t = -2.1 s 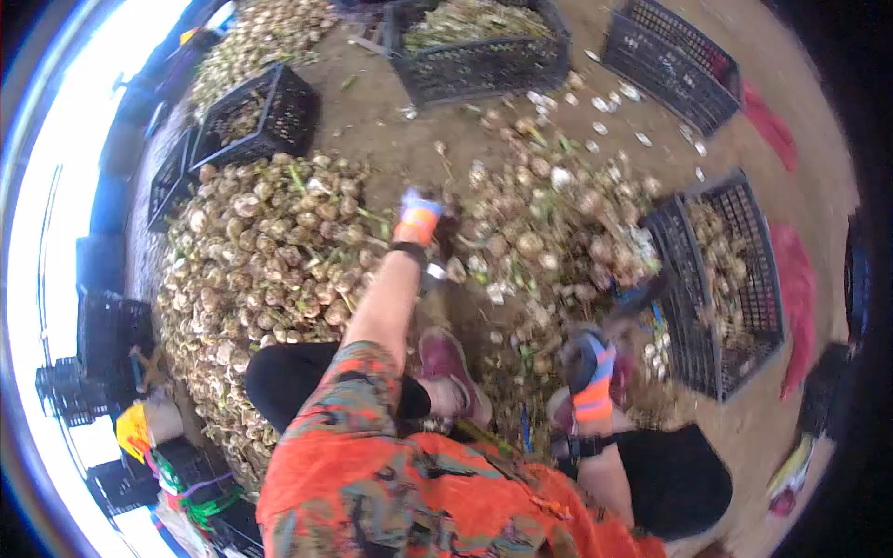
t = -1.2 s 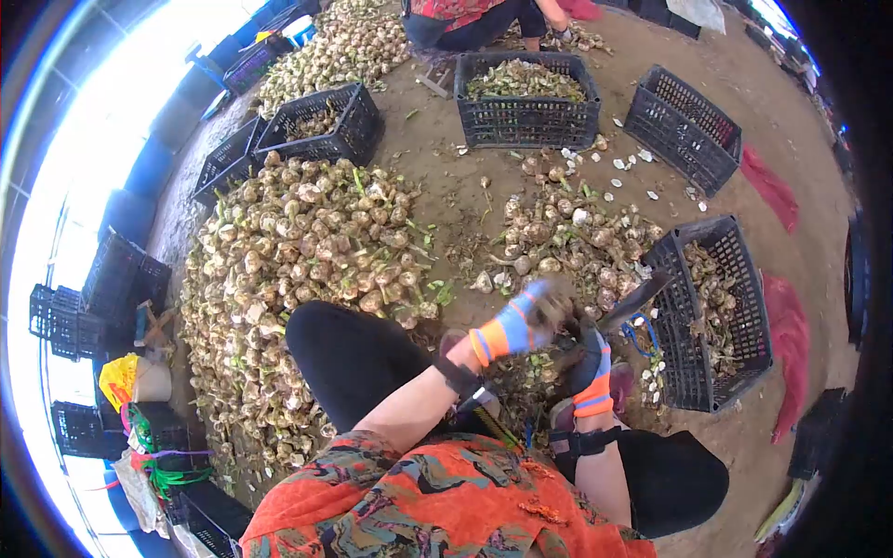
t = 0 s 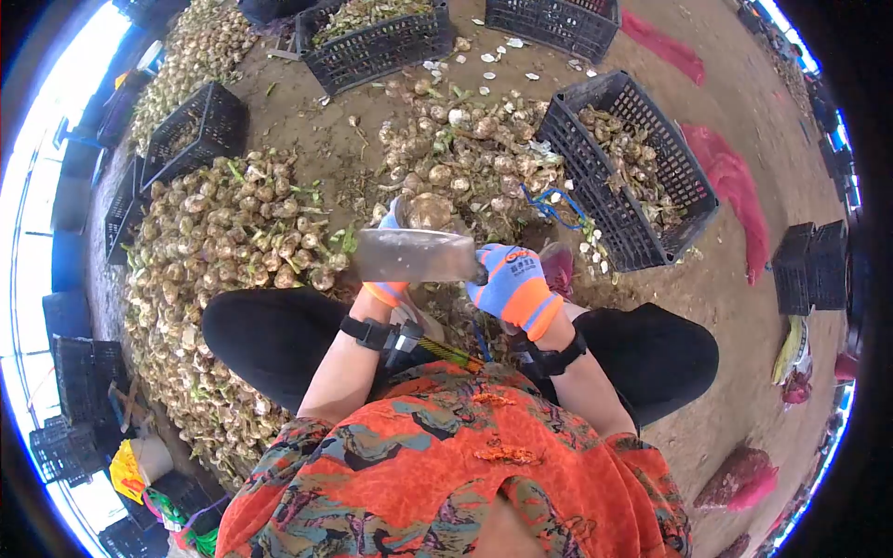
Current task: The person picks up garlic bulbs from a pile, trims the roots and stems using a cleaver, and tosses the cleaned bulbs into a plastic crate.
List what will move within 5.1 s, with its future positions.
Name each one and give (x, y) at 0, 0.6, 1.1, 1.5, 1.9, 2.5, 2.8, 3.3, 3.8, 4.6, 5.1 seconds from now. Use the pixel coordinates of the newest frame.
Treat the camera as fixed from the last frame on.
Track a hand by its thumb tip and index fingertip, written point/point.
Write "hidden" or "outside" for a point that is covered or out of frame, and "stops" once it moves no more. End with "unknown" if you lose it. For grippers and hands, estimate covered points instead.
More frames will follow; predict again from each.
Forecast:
steel cleaver: (416, 257) (418, 255) (455, 233) (470, 227) (561, 194) (535, 178) (421, 225) (426, 243) (455, 208) (507, 197) (499, 224)
garlic bulb: (428, 213) (436, 220) (431, 225) (413, 205) (246, 204) hidden hidden hidden hidden hidden hidden
garlic bulb: hidden hidden hidden hidden (380, 198) (411, 177) (434, 188) (454, 202) (435, 210) (414, 202) (369, 175)
left hand: (398, 205)/(422, 202) (435, 230)/(423, 197) (450, 234)/(427, 201) (402, 196)/(408, 194) (260, 201)/(269, 193) (424, 193)/(406, 170) (436, 204)/(435, 194) (446, 222)/(446, 202) (446, 225)/(435, 202) (420, 219)/(420, 199) (362, 194)/(367, 187)
right hand: (471, 282)/(482, 257) (464, 281)/(475, 262) (472, 264)/(486, 249) (452, 255)/(447, 250) (508, 236)/(506, 229) (495, 222)/(488, 216) (462, 260)/(472, 243) (468, 272)/(480, 257) (475, 253)/(483, 244) (494, 238)/(494, 237) (484, 247)/(481, 248)

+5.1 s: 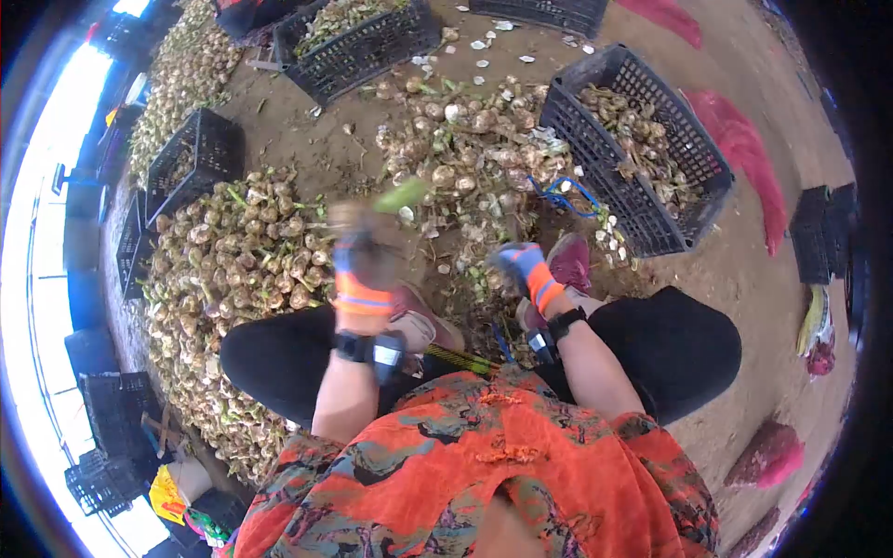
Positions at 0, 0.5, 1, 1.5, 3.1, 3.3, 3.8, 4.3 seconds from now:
steel cleaver: (508, 226) (557, 173) (566, 171) (545, 163) (576, 150) (485, 169) (400, 262) (413, 278)
garlic bulb: hidden hidden hidden hidden hidden (376, 178) (421, 221) (418, 240)
left hand: (357, 220)/(361, 212) (393, 227)/(373, 218) (351, 213)/(339, 204) (364, 167)/(343, 169) (379, 165)/(379, 164) (382, 178)/(379, 174) (415, 224)/(408, 198) (416, 251)/(412, 224)
right hand: (494, 252)/(492, 253) (510, 226)/(503, 223) (511, 228)/(506, 225) (504, 212)/(496, 211) (505, 198)/(496, 192) (482, 218)/(478, 209) (459, 286)/(466, 259) (467, 300)/(477, 276)

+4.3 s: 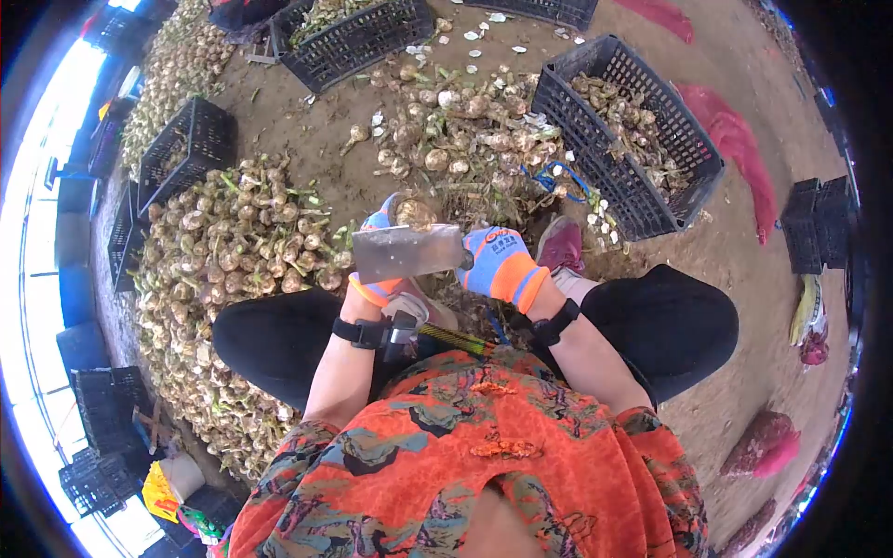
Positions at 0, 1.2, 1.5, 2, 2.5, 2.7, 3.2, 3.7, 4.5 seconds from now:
steel cleaver: (407, 252) (561, 159) (549, 152) (418, 223) (455, 218) (502, 197) (560, 174) (545, 145) (441, 177)
garlic bulb: (386, 158) (386, 158) (386, 150) (432, 189) (437, 206) (397, 185) (230, 196) hidden hidden
garlic bulb: (359, 133) (359, 133) (359, 133) (359, 133) (359, 133) (359, 133) (359, 133) (359, 133) (379, 156)
left hand: (411, 224)/(407, 198) (332, 186)/(324, 175) (412, 180)/(389, 159) (427, 186)/(433, 183) (447, 221)/(438, 197) (409, 183)/(417, 181) (216, 210)/(231, 174) (364, 146)/(362, 147) (378, 152)/(378, 140)
right hand: (462, 273)/(472, 251) (510, 201)/(502, 196) (503, 194)/(497, 189) (467, 253)/(478, 232) (489, 252)/(499, 239) (485, 231)/(484, 225) (514, 212)/(512, 207) (498, 187)/(490, 185) (460, 206)/(465, 199)

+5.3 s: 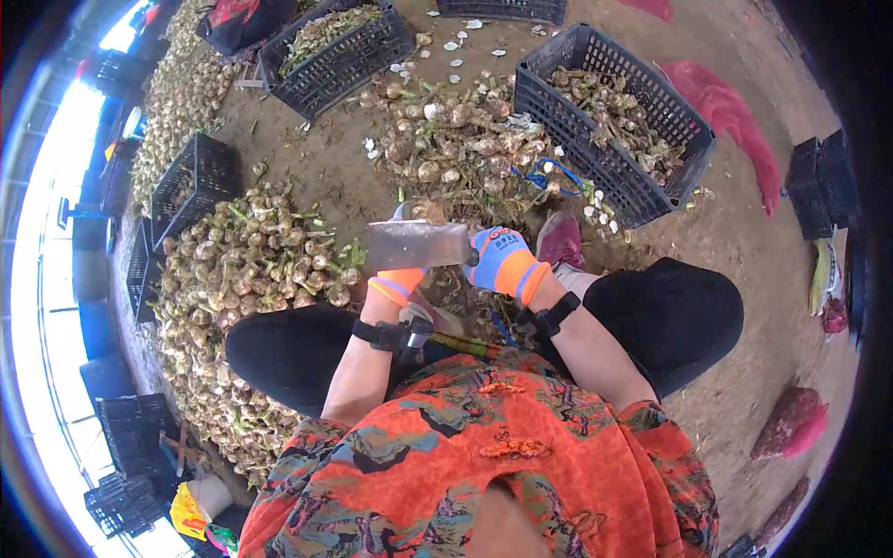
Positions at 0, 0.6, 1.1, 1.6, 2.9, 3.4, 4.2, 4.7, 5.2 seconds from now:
steel cleaver: (417, 244) (411, 258) (435, 217) (533, 152) (418, 248) (464, 197) (450, 209) (554, 157) (508, 165)
garlic bulb: (426, 215) (427, 226) (384, 215) hidden hidden hidden hidden hidden hidden
garlic bulb: hidden hidden hidden hidden (429, 216) (411, 236) (389, 211) hidden hidden
left hand: (431, 227)/(423, 207) (434, 248)/(429, 224) (398, 216)/(403, 205) (309, 169)/(308, 166) (426, 224)/(423, 202) (432, 251)/(402, 210) (375, 211)/(387, 204) (415, 183)/(405, 165) (405, 178)/(401, 163)
right hand: (469, 269)/(477, 247) (466, 280)/(475, 264) (437, 262)/(434, 255) (495, 200)/(487, 200) (473, 276)/(483, 254) (486, 249)/(496, 241) (461, 257)/(460, 253) (506, 197)/(498, 193) (484, 206)/(478, 201)

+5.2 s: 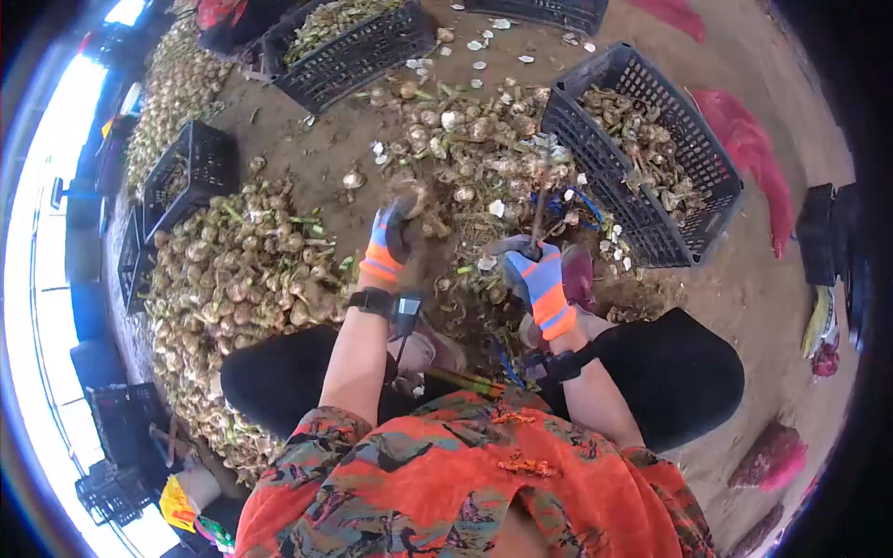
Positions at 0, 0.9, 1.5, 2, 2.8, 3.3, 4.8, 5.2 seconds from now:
steel cleaver: (539, 212) (427, 291) (467, 261) (583, 196) (598, 213) (489, 213) (479, 259) (597, 201)
garlic bulb: (410, 197) (436, 257) (390, 258) hidden hidden hidden hidden hidden
garlic bulb: hidden hidden hidden hidden hidden (429, 224) (408, 239) hidden
left hand: (421, 209)/(416, 188) (444, 277)/(435, 238) (389, 244)/(398, 246) (403, 183)/(379, 176) (416, 195)/(409, 185) (430, 226)/(439, 219) (436, 250)/(436, 245) (301, 162)/(306, 165)
right hand: (507, 256)/(500, 247) (479, 320)/(488, 295) (457, 306)/(456, 300) (526, 244)/(519, 238) (540, 249)/(531, 243) (499, 271)/(504, 259) (472, 290)/(470, 278) (532, 243)/(532, 236)

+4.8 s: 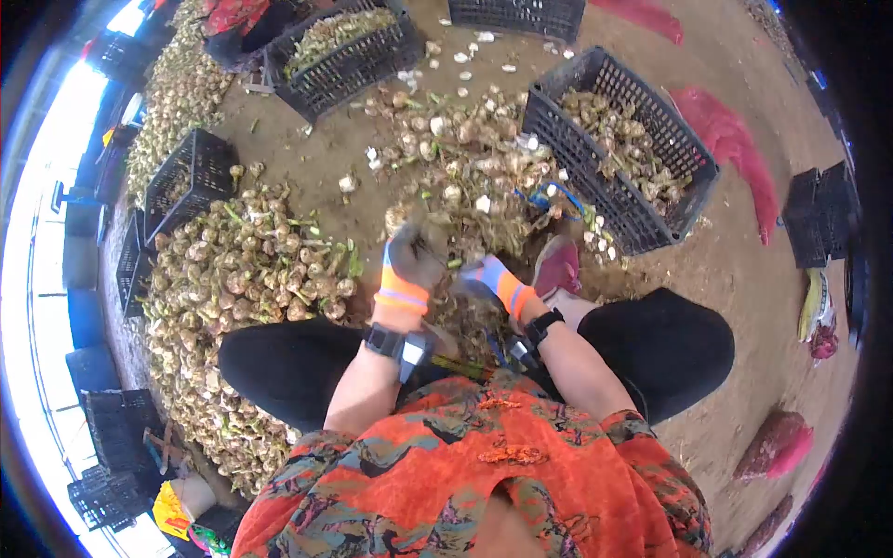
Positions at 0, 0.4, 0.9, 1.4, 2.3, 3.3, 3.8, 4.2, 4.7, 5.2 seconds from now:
steel cleaver: (467, 248) (576, 189) (462, 3) (436, 41) (439, 44) (440, 102) (424, 190) (403, 298) (426, 297) (485, 217)
garlic bulb: hidden hidden hidden hidden hidden (373, 170) (386, 276) (414, 265) (434, 268) (402, 251)
left hand: (424, 229)/(425, 225) (300, 162)/(304, 167) (399, 109)/(381, 99) (400, 110)/(381, 99) (406, 109)/(399, 89) (368, 170)/(360, 156) (407, 286)/(407, 264) (415, 278)/(395, 250) (440, 288)/(413, 253) (418, 258)/(405, 243)
right hand: (461, 278)/(459, 268) (517, 232)/(516, 225) (449, 33)/(448, 37) (433, 49)/(439, 48) (449, 70)/(458, 68) (440, 157)/(439, 149) (438, 265)/(441, 255) (461, 317)/(466, 291) (475, 320)/(482, 298) (482, 281)/(482, 277)

